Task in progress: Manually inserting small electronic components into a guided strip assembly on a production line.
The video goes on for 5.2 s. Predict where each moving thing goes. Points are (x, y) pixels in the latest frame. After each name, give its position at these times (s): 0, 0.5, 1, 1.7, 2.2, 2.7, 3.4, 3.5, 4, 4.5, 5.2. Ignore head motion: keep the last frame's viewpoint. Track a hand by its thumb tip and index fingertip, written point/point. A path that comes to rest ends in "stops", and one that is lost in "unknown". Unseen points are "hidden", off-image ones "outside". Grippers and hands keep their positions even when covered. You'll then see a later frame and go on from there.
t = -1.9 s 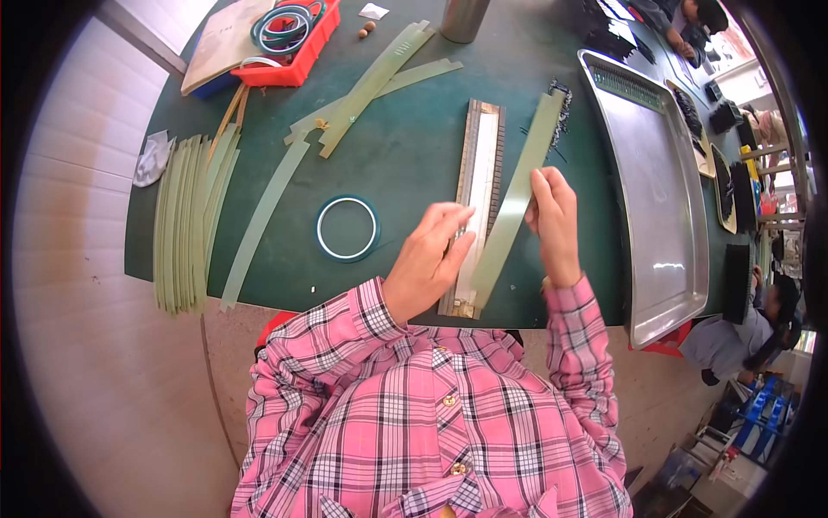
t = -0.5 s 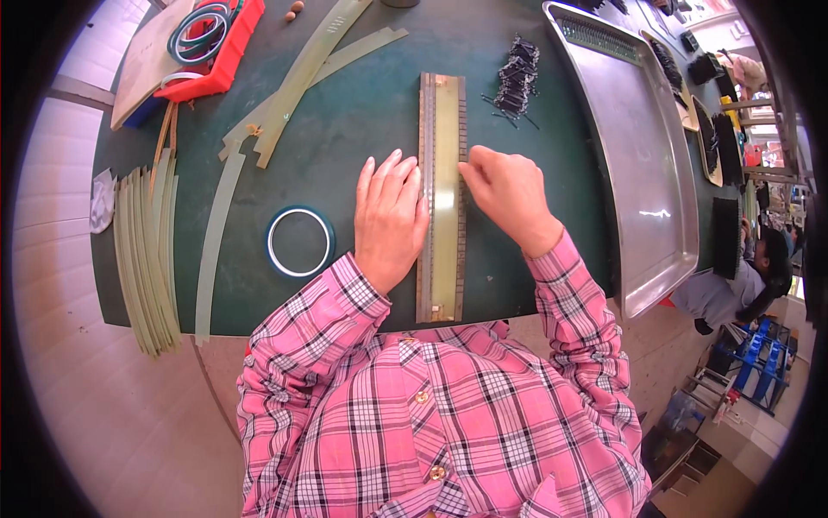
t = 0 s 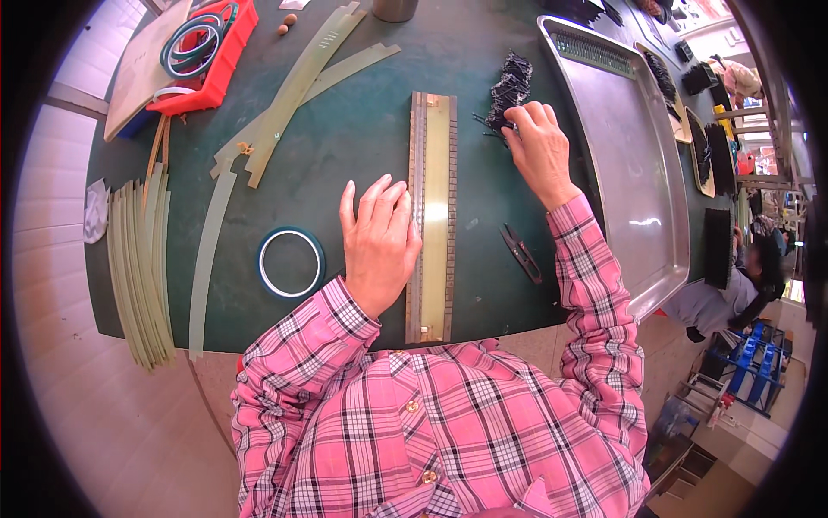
pale green strip: (436, 216) (436, 227) (424, 237) (384, 259) stops
long slotted metal jig: (432, 216) (432, 227) (420, 238) (381, 260) stops
small bunch of black components: hidden hidden (479, 118) (407, 240) (397, 278) (404, 275) (395, 273) (392, 269) (390, 173) stops
left hand: (409, 223)/(406, 194) (403, 239)/(402, 208) (390, 258)/(388, 227) (411, 250)/(398, 242) (397, 276)/(391, 276) (394, 283)/(393, 279) (379, 281)/(378, 278) (374, 277)/(374, 275) (359, 208)/(359, 200) (354, 186)/(358, 172) (358, 199)/(366, 182)
right hand: (507, 126)/(513, 119) (501, 124)/(506, 120) (488, 117)/(490, 113) (416, 243)/(420, 244) (396, 286)/(405, 286) (401, 282)/(404, 284) (391, 280)/(393, 282) (387, 276)/(389, 278) (387, 184)/(392, 190) unknown

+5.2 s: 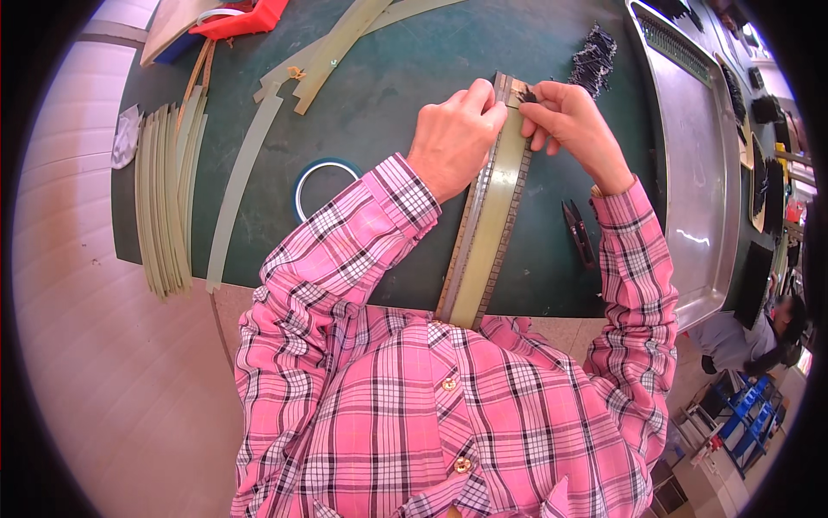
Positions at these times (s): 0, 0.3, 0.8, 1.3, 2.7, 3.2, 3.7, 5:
small bunch of black components: (528, 97) (531, 129) (514, 137) (517, 108) (511, 151) (505, 108) (504, 103) (513, 156)
thin black component: hidden hidden (509, 146) (501, 119) stops
thin black component: hidden hidden hidden hidden (500, 159) (486, 119) (489, 113) (485, 130)
left hand: (486, 122)/(502, 105) (505, 140)/(504, 125) (488, 137)/(490, 141) (481, 120)/(478, 114) (488, 155)/(487, 155) (464, 123)/(464, 115) (466, 126)/(479, 111) (484, 159)/(483, 161)
right hand: (525, 106)/(528, 116) (527, 139)/(521, 138) (509, 144)/(504, 149) (512, 117)/(511, 122) (505, 160)/(500, 160) (499, 116)/(500, 124) (498, 110)/(497, 117) (509, 163)/(506, 167)

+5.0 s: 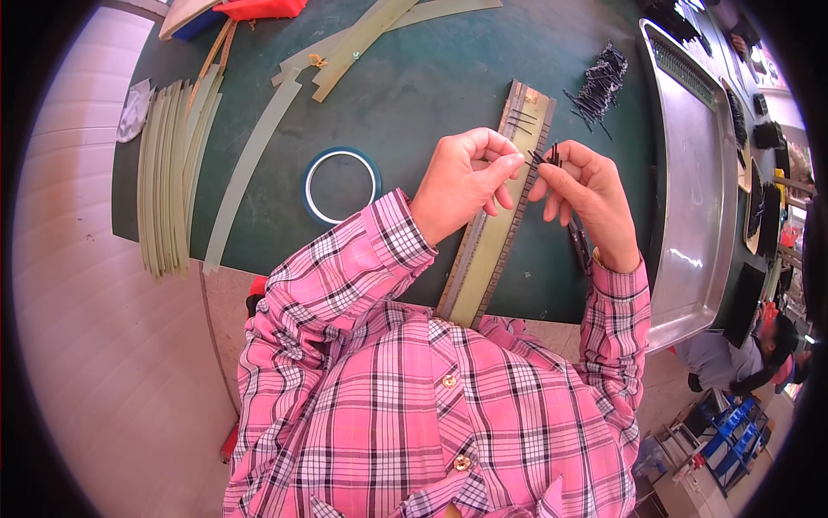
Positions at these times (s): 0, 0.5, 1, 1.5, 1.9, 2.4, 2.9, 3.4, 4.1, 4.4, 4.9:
small bunch of black components: (549, 157) (534, 128) (529, 125) (530, 124) (541, 146) (523, 140) (528, 135) (546, 156) (532, 170) (533, 158) (536, 141)
thin black component: (530, 162) (513, 135) (509, 132) (514, 133) stops
thin black component: hidden hidden hidden hidden hidden hidden hidden hidden (518, 170) (514, 167) (515, 149)
left hand: (521, 157)/(517, 159) (490, 139)/(496, 125) (487, 138)/(496, 128) (489, 146)/(506, 129) (500, 150)/(504, 131) (485, 146)/(483, 139) (494, 154)/(507, 138) (508, 164)/(509, 148) (513, 176)/(510, 174) (503, 163)/(503, 164) (491, 153)/(498, 141)
right hand: (545, 164)/(540, 167) (528, 138)/(530, 143) (525, 135)/(528, 142) (527, 134)/(529, 139) (539, 157)/(536, 157) (517, 150)/(517, 154) (526, 145)/(526, 151) (542, 163)/(540, 169) (527, 179)/(522, 179) (528, 166)/(524, 168) (533, 150)/(533, 156)

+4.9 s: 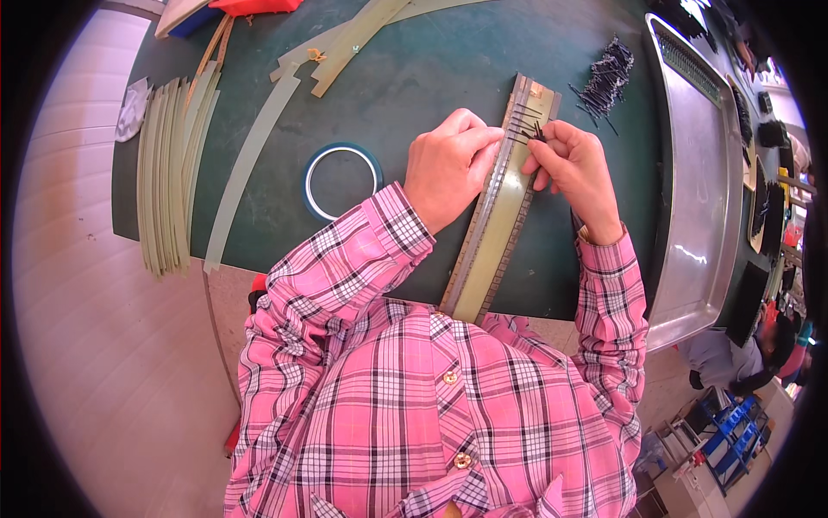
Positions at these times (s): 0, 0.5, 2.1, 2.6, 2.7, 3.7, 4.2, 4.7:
small bunch of black components: (537, 133) (538, 134) (528, 143) (532, 178) (533, 176) (528, 150) (542, 161) (523, 175)
thin black component: hidden hidden hidden (523, 180) (519, 181) (508, 156) (513, 159) (508, 152)
left hand: (491, 146)/(498, 133) (488, 158)/(508, 140) (490, 161)/(504, 147) (511, 176)/(508, 170) (509, 177)/(504, 177) (480, 165)/(490, 151) (480, 174)/(500, 155) (490, 182)/(488, 182)
right hand: (534, 143)/(534, 149) (537, 146)/(536, 150) (525, 154)/(525, 156) (528, 184)/(523, 184) (527, 184)/(522, 185) (523, 159)/(522, 165) (536, 168)/(529, 170) (516, 183)/(510, 185)

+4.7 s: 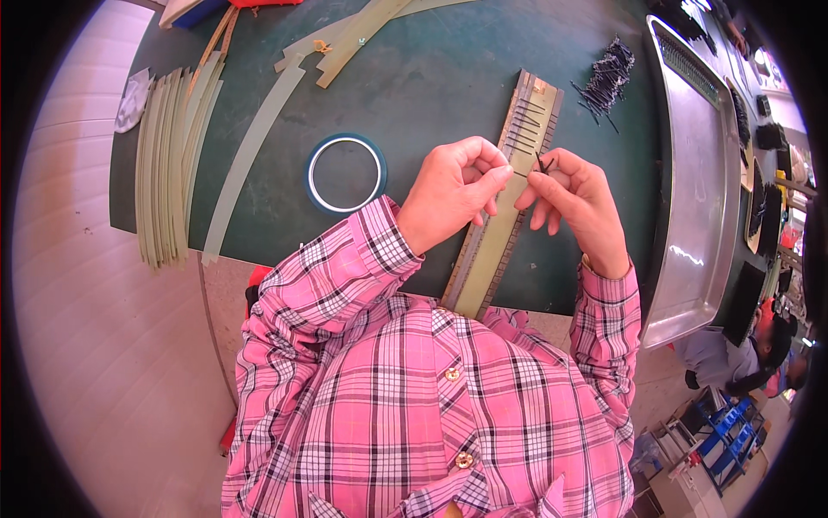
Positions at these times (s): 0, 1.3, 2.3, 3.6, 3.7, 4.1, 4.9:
small bunch of black components: (543, 164) (593, 141) (568, 158) (533, 181) (533, 169) (529, 142) (531, 168)
thin black component: (520, 175) (513, 152) stops
thin black component: hidden hidden hidden (517, 191) (514, 180) (510, 149) (505, 158)
left hand: (510, 170)/(507, 170) (525, 143)/(533, 126) (517, 100)/(509, 93) (506, 187)/(504, 188) (505, 180)/(502, 179) (488, 155)/(493, 142) (501, 174)/(504, 160)
right hand: (536, 172)/(529, 175) (583, 150)/(581, 158) (561, 162)/(551, 166) (531, 189)/(527, 192) (530, 179)/(528, 186) (527, 152)/(530, 160) (530, 174)/(528, 179)

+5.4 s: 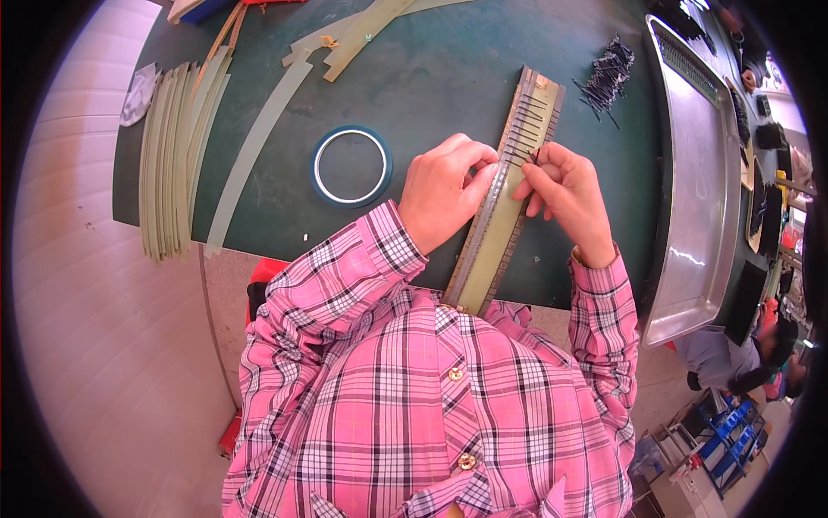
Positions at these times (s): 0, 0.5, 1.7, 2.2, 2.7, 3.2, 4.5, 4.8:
small bunch of black components: (532, 158) (526, 154) (530, 163) (537, 171) (534, 203) (528, 201) (526, 170) (530, 173)
left hand: (491, 165)/(491, 157) (486, 178)/(502, 160) (490, 175)/(496, 163) (483, 189)/(503, 170) (513, 205)/(513, 199) (517, 206)/(516, 204) (486, 185)/(496, 171) (486, 195)/(505, 176)
right hand: (526, 167)/(527, 174) (522, 164)/(524, 170) (525, 169)/(526, 176) (529, 180)/(531, 180) (527, 212)/(531, 200) (524, 213)/(523, 206) (524, 182)/(523, 186) (527, 186)/(529, 189)

